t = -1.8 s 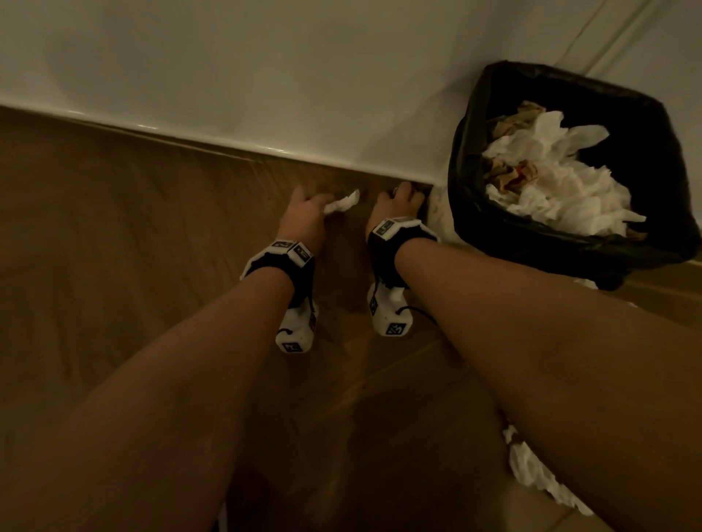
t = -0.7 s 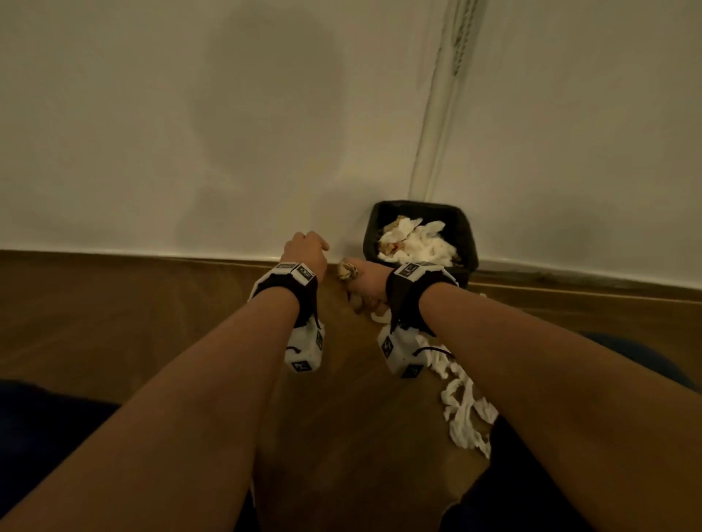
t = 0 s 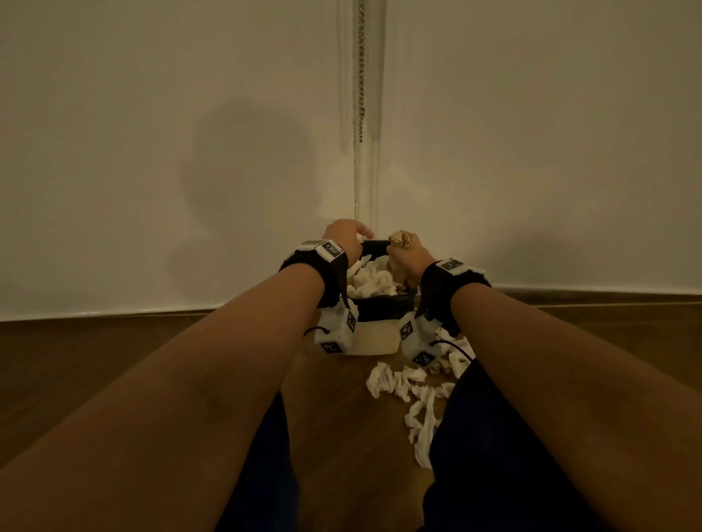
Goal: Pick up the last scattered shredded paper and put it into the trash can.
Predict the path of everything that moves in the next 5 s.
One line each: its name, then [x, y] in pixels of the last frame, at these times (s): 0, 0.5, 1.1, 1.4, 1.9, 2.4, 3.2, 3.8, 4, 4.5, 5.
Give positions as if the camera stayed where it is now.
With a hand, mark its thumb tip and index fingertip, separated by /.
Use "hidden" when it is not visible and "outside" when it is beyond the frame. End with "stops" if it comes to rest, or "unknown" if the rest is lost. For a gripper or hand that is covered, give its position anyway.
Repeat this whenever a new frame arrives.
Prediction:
small twisted white paper scrap: [361, 237] [350, 241] [355, 251] hidden hidden hidden hidden hidden hidden hidden hidden
crumpled brown paper wad: [400, 241] [390, 239] [368, 268] [365, 271] hidden hidden hidden hidden hidden hidden hidden
crumpled white paper piece: [378, 380] [378, 380] [378, 380] [378, 380] [378, 380] [378, 380] [378, 380] [395, 379] [382, 375] [394, 400] [398, 393]
small white paper wad: hidden hidden hidden hidden hidden [457, 461] [457, 461] [457, 461] [461, 454] [454, 459] [469, 455]
left hand: [351, 240]/[368, 234] [345, 238]/[353, 238] [354, 261]/[358, 262] [357, 266]/[355, 269] [359, 269]/[361, 261] [383, 255]/[396, 261] [403, 357]/[414, 362] [394, 390]/[404, 375] [391, 392]/[391, 366] [396, 396]/[389, 393] [381, 384]/[395, 388]
right hand: [387, 245]/[397, 240] [389, 241]/[388, 228] [369, 260]/[375, 255] [368, 272]/[373, 275] [364, 281]/[368, 278] [421, 271]/[423, 282] [468, 394]/[470, 404] [460, 454]/[480, 442] [450, 456]/[484, 440] [467, 455]/[465, 447] [471, 443]/[466, 440]

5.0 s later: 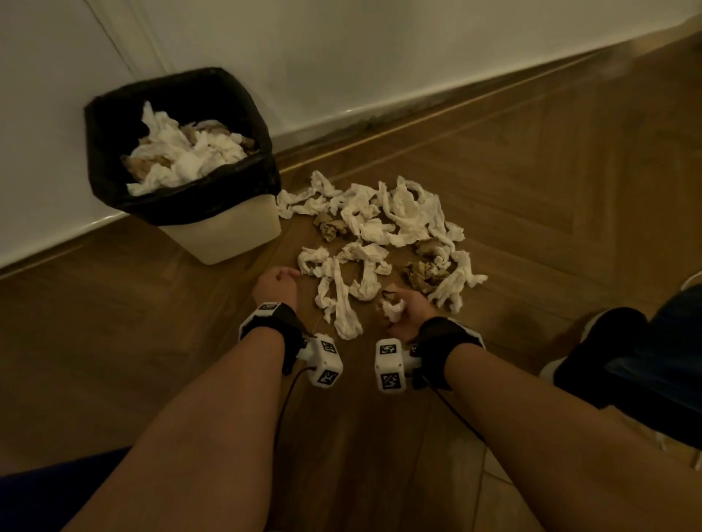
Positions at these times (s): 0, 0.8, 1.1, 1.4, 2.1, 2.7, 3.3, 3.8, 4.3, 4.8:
crumpled white paper piece: [301, 278] [301, 264] [209, 156] [142, 79] [168, 120] hidden hidden hidden hidden hidden
small white paper wad: [393, 309] [375, 255] [288, 157] [223, 95] [219, 113] stops
long white paper strip: [335, 293] [335, 293] [335, 293] [335, 293] [335, 293] [335, 293] [339, 291] [338, 302] [334, 279] [316, 275]
left hand: [279, 278]/[297, 274] [295, 270]/[294, 255] [210, 169]/[216, 148] [124, 92]/[152, 65] [141, 127]/[126, 79] [303, 144]/[322, 140] [352, 294]/[344, 276] [340, 308]/[330, 276] [316, 266]/[322, 271] [291, 259]/[286, 266]
right hand: [390, 296]/[386, 297] [369, 237]/[359, 245] [265, 103]/[264, 144] [178, 7]/[202, 54] [229, 59]/[226, 67] [393, 175]/[374, 182] [429, 266]/[410, 269] [412, 279]/[396, 282] [401, 277]/[386, 282] [393, 276]/[388, 268]

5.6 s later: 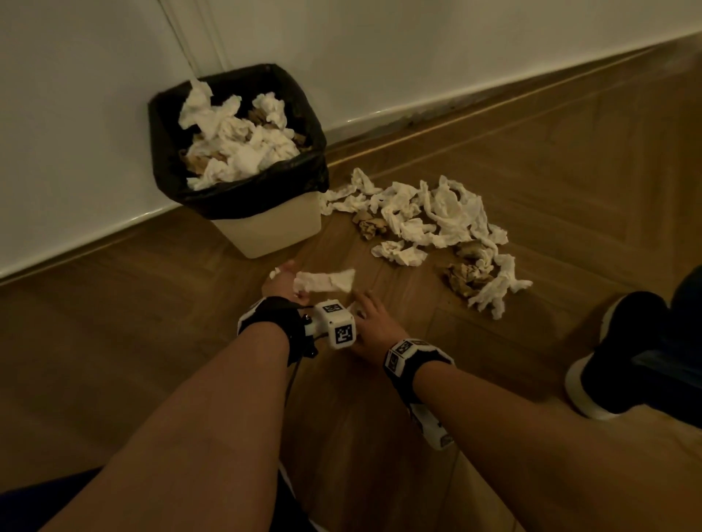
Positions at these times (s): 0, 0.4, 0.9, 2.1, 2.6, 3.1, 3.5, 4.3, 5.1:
long white paper strip: [321, 281] [328, 279] [335, 251] [253, 153] [259, 150] hidden hidden hidden hidden
crumpled brown paper ball: [465, 277] [465, 277] [465, 277] [465, 277] [465, 277] [465, 277] [465, 277] [469, 295] [435, 279]
ragged white paper piece: [499, 286] [499, 286] [499, 286] [499, 286] [499, 286] [499, 286] [499, 286] [507, 291] [483, 287]
left hand: [293, 268]/[291, 268] [312, 266]/[302, 266] [320, 239]/[335, 240] [239, 154]/[240, 146] [254, 164]/[255, 168] [294, 147]/[286, 114] [430, 213]/[435, 190] [460, 307]/[472, 284] [440, 285]/[433, 289]
right hand: [344, 345]/[337, 306] [356, 330]/[348, 321] [413, 318]/[413, 321] [274, 144]/[279, 155] [260, 160]/[274, 171] [345, 117]/[335, 133] [537, 183]/[522, 182] [527, 283]/[535, 270] [461, 293]/[500, 259]

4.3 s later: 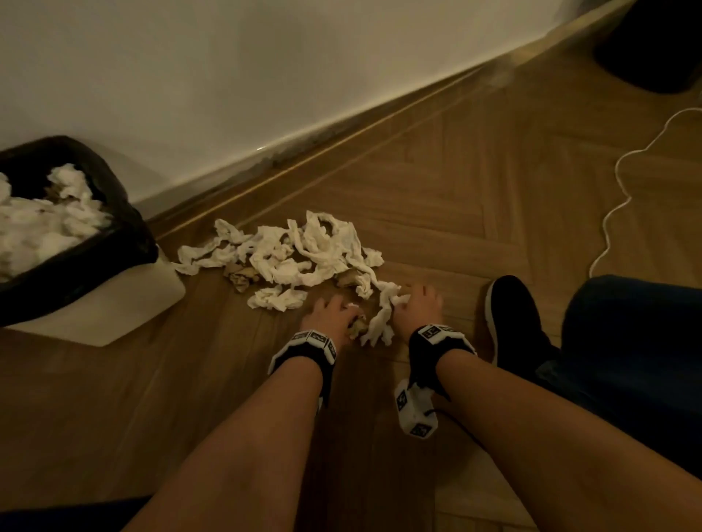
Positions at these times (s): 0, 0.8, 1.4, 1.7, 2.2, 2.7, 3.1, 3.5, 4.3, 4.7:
crumpled brown paper ball: [355, 324] [312, 320] [309, 317] [313, 315] [289, 320] [215, 287] [117, 244] outside hidden hidden
ragged white paper piece: [383, 314] [361, 316] [367, 292] [368, 291] [379, 311] [382, 324] [314, 289] [155, 194] [46, 179] [28, 218]
left hand: [347, 339]/[357, 312] [319, 324]/[309, 332] [316, 321]/[311, 304] [316, 311]/[320, 323] [295, 318]/[289, 332] [285, 307]/[275, 304] [205, 263]/[219, 252] outside/[5, 163] outside outside
right hand: [401, 301]/[409, 285] [343, 325]/[377, 281] [368, 312]/[380, 305] [387, 316]/[378, 300] [370, 305]/[368, 306] [390, 282]/[366, 309] [312, 260]/[318, 273] [135, 115]/[128, 163] [52, 169]/[61, 146] [47, 198]/[63, 196]

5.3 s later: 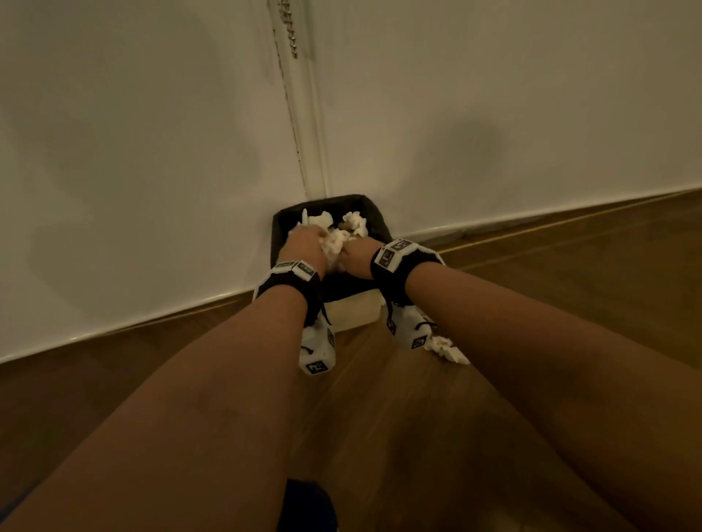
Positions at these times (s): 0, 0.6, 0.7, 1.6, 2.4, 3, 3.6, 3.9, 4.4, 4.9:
ragged white paper piece: [336, 243] [348, 253] [348, 253] hidden hidden hidden hidden hidden hidden hidden
crumpled white paper clump: [446, 349] [446, 349] [446, 349] [466, 350] [458, 330] [461, 294] [408, 219] [378, 234] [336, 239] [341, 233]
small white paper scrap: [518, 385] [518, 385] [517, 385] [516, 387] hidden hidden hidden [391, 211] [353, 219] hidden
left hand: [323, 248]/[324, 231] [457, 262]/[477, 243] [474, 279]/[487, 267] [475, 348]/[432, 323] [462, 329]/[451, 339] [466, 322]/[458, 305] [414, 225]/[410, 216] [372, 239]/[366, 237] [327, 248]/[322, 236] [340, 256]/[335, 252]
right hand: [335, 255]/[336, 250] [515, 271]/[496, 275] [534, 294]/[522, 292] [503, 376]/[568, 368] [556, 401]/[549, 386] [523, 362]/[512, 357] [426, 239]/[420, 225] [391, 223]/[386, 214] [354, 240]/[353, 228] [348, 252]/[351, 245]

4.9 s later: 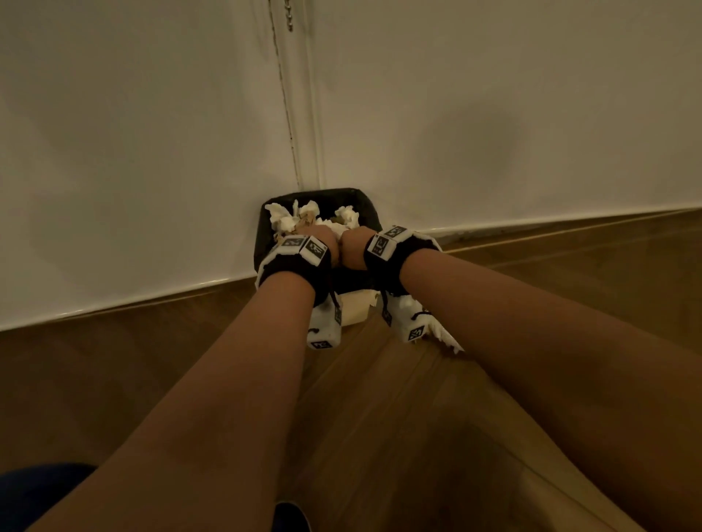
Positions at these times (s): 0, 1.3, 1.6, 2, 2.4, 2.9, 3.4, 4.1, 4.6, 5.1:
crinkled brown paper wad: hidden [419, 329] [418, 329] [420, 328] [418, 333] [418, 305] [417, 262] [293, 204] hidden hidden
torn white paper strip: hidden [481, 351] [481, 351] [479, 353] [482, 382] [493, 362] [433, 296] [347, 201] [329, 232] [333, 236]
left hand: [329, 252]/[326, 247] [427, 340]/[401, 305] [420, 338]/[406, 321] [416, 336]/[413, 315] [415, 332]/[410, 336] [432, 317]/[407, 325] [440, 254]/[440, 280] [288, 206]/[293, 203] [315, 226]/[316, 225] [322, 238]/[316, 230]
right hand: [338, 249]/[342, 242] [496, 359]/[527, 353] [505, 374]/[530, 368] [480, 369]/[505, 364] [502, 382]/[482, 368] [487, 341]/[487, 337] [500, 263]/[497, 288] [366, 189]/[358, 179] [333, 224]/[341, 222] [330, 241]/[338, 226]

